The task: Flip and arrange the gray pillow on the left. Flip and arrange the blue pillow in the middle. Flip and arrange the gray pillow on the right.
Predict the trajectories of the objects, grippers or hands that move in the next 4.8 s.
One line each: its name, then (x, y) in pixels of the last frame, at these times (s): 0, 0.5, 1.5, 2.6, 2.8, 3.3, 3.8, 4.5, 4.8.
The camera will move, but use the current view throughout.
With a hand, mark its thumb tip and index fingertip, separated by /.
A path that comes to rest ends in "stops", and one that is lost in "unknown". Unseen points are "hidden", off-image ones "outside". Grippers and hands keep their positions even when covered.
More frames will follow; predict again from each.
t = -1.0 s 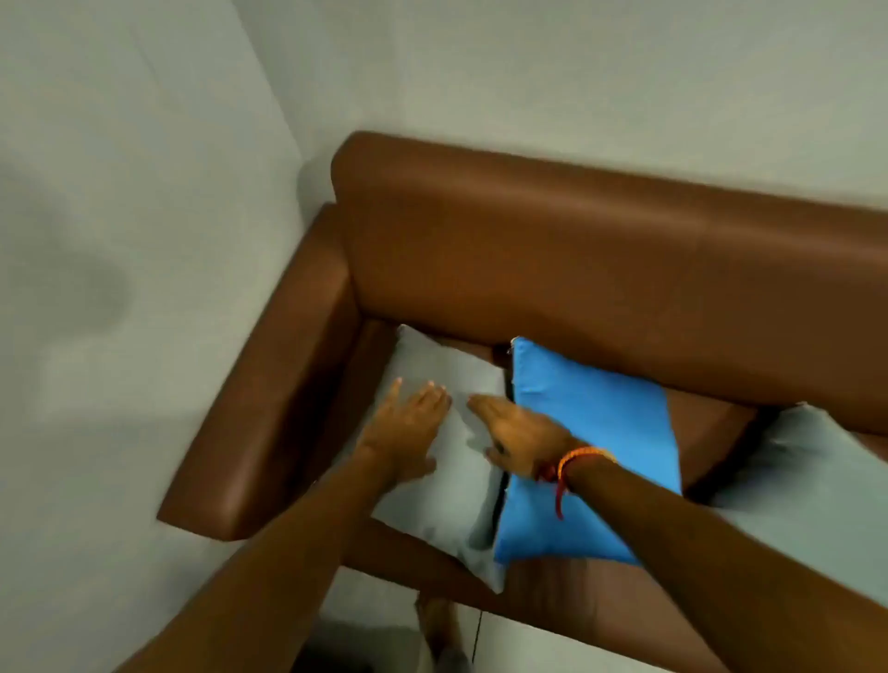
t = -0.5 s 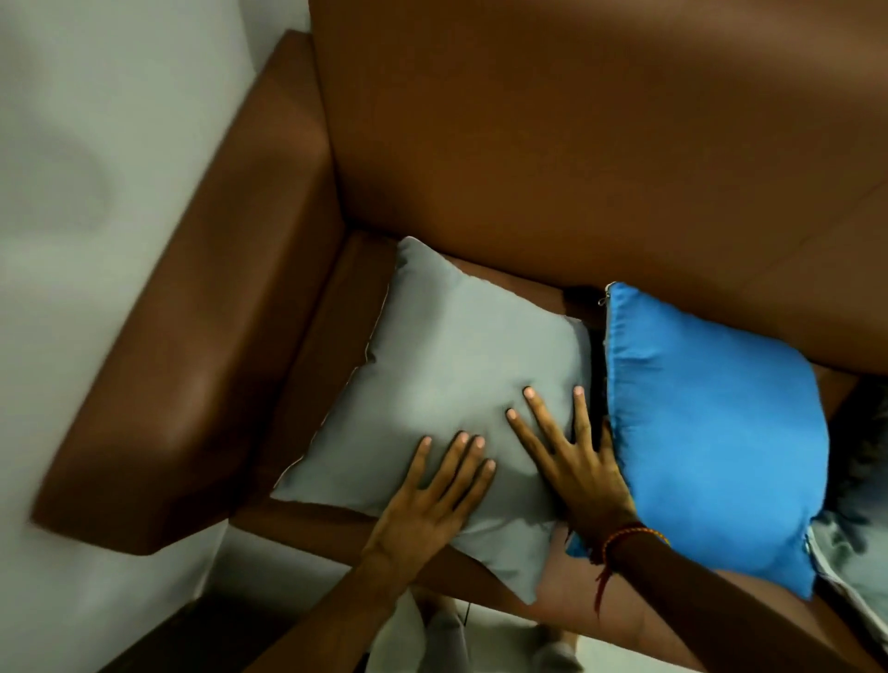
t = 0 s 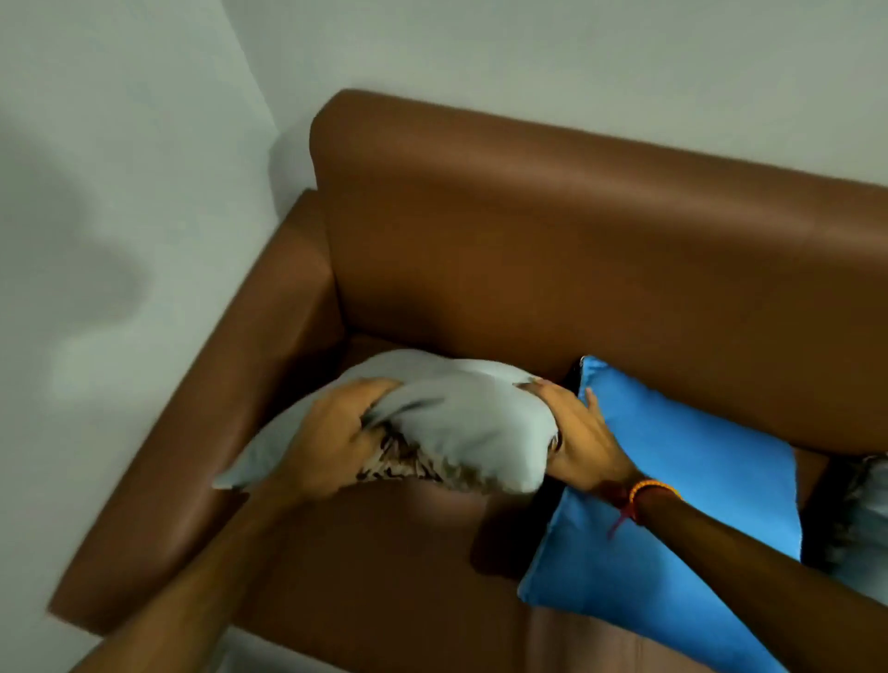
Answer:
gray and cream floral pillow: (423, 420) (454, 328) (442, 315) stops
blue patterned pillow: (673, 513) (673, 513) (673, 513) (778, 525) (887, 469) (783, 394) (790, 390) stops
gray and cream floral pillow: (860, 527) (860, 527) (860, 527) (860, 527) (860, 527) (860, 527) (860, 527) outside outside
left hand: (380, 422)/(397, 387) (376, 250)/(373, 275) (499, 344)/(471, 304) (786, 544)/(723, 507) (833, 441)/(777, 398) (736, 329)/(697, 330) outside outside outside
right hand: (520, 457)/(518, 384) (498, 297)/(504, 270) (588, 379)/(609, 331) (842, 518)/(827, 468) outside (864, 346)/(842, 349) outside outside outside

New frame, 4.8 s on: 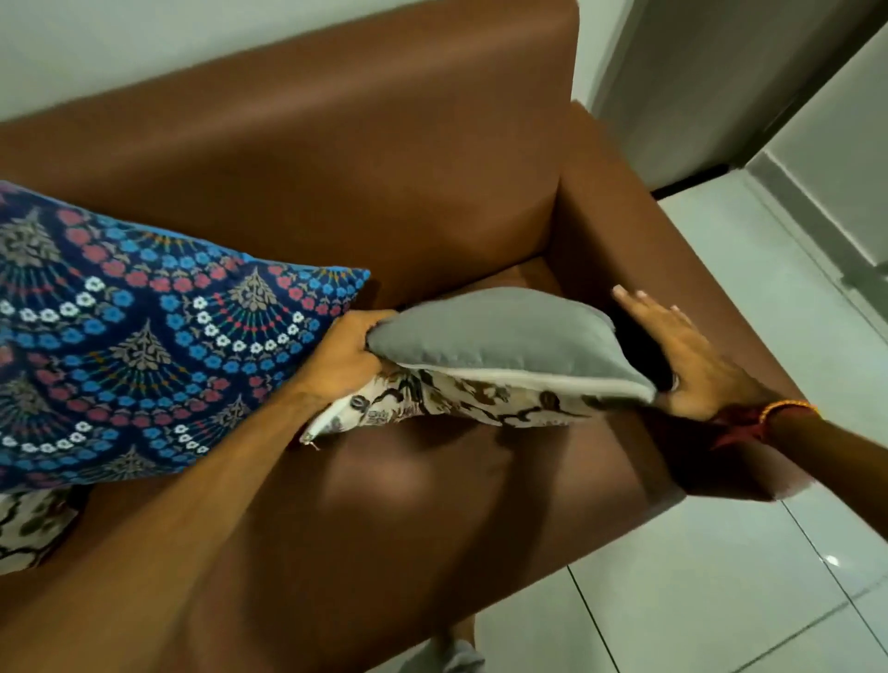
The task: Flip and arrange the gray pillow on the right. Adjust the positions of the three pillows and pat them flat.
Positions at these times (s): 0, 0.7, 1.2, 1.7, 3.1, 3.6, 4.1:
blue patterned pillow: (132, 347) (132, 347) (132, 347) (171, 340) stops
gray and cream floral pillow: (493, 361) (484, 237) (485, 226) (479, 233) stops
left hand: (390, 370)/(414, 328) (418, 212)/(384, 199) (394, 193)/(371, 182) (78, 234)/(49, 243) (479, 282)/(473, 218) (458, 216)/(417, 159) (155, 345)/(93, 300)
right hand: (616, 393)/(616, 292) (527, 197)/(542, 167) (540, 179)/(588, 145) (287, 300)/(294, 282) (494, 246)/(506, 193) (553, 204)/(580, 165) (188, 335)/(183, 277)

